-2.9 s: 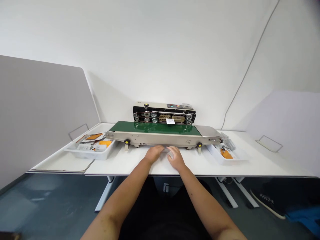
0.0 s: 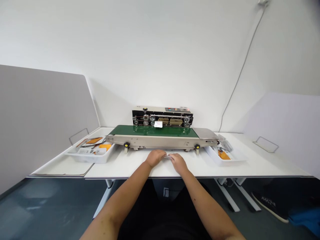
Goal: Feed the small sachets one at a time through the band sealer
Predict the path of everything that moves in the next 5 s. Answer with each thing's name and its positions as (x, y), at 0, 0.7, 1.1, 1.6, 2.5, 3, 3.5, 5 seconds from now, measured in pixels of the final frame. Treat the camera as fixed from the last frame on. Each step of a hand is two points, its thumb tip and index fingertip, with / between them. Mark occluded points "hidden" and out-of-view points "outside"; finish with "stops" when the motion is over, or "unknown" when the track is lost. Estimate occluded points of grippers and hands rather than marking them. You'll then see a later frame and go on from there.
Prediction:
small white sachet: (168, 156) (167, 139) (186, 127) (165, 125) (165, 125) (165, 125) (165, 125) hidden
small white sachet: hidden hidden hidden hidden (165, 155) (170, 158) (171, 157) (180, 125)
right hand: (170, 158)/(167, 156) (182, 140)/(183, 140) (193, 126)/(196, 125) (185, 134)/(184, 131) (166, 170)/(164, 159) (174, 163)/(173, 162) (174, 157)/(175, 155) (186, 126)/(188, 126)

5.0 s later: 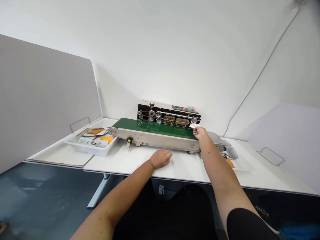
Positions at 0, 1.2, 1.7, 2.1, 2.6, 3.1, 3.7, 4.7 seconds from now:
small white sachet: (194, 126) (177, 117) (177, 117) (177, 117) (177, 117) (177, 117) hidden hidden
small white sachet: hidden hidden hidden (170, 158) (166, 161) (166, 161) (168, 155) (195, 126)
left hand: (169, 158)/(170, 158) (171, 149)/(167, 145) (171, 155)/(170, 147) (165, 170)/(172, 160) (164, 168)/(170, 161) (164, 168)/(170, 160) (166, 159)/(168, 150) (163, 155)/(164, 149)
right hand: (193, 127)/(196, 127) (184, 171)/(181, 168) (182, 169)/(178, 166) (175, 151)/(175, 150) (171, 145)/(172, 145) (170, 148)/(171, 148) (174, 152)/(171, 152) (195, 127)/(197, 125)

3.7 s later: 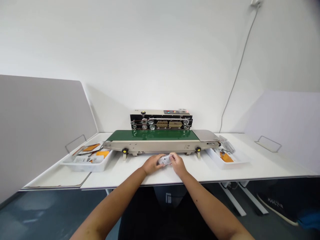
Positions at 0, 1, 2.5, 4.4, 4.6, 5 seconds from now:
small white sachet: (165, 160) (188, 127) (157, 127) hidden hidden hidden
small white sachet: hidden (163, 163) (163, 159) (190, 128) (180, 128) (164, 129)
left hand: (163, 165)/(165, 155) (160, 161)/(160, 155) (161, 159)/(162, 159) (159, 159)/(157, 157) (159, 158)/(158, 158) (160, 169)/(164, 160)
right hand: (170, 157)/(168, 157) (188, 128)/(190, 126) (169, 160)/(165, 159) (193, 127)/(195, 126) (185, 128)/(187, 127) (174, 145)/(173, 139)

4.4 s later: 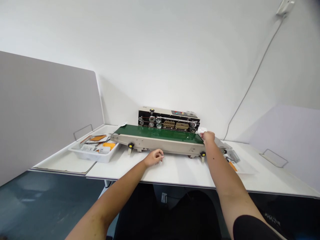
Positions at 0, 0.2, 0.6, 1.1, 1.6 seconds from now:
small white sachet: (202, 131) (192, 130) (183, 128) stops
left hand: (165, 157)/(162, 155) (164, 157)/(162, 156) (164, 167)/(168, 159) (163, 162)/(165, 157) (163, 154)/(161, 154)
right hand: (201, 130)/(203, 130) (192, 131)/(195, 130) (180, 145)/(179, 139) (171, 161)/(168, 155) (169, 159)/(169, 159)

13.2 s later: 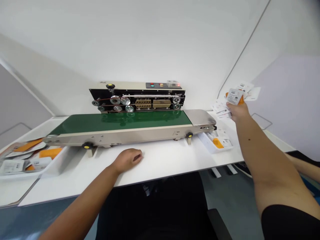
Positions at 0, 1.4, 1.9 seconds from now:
bunch of white and orange sachets: hidden (133, 170) (133, 159)
left hand: (142, 157)/(139, 160) (129, 195)/(137, 173) unknown

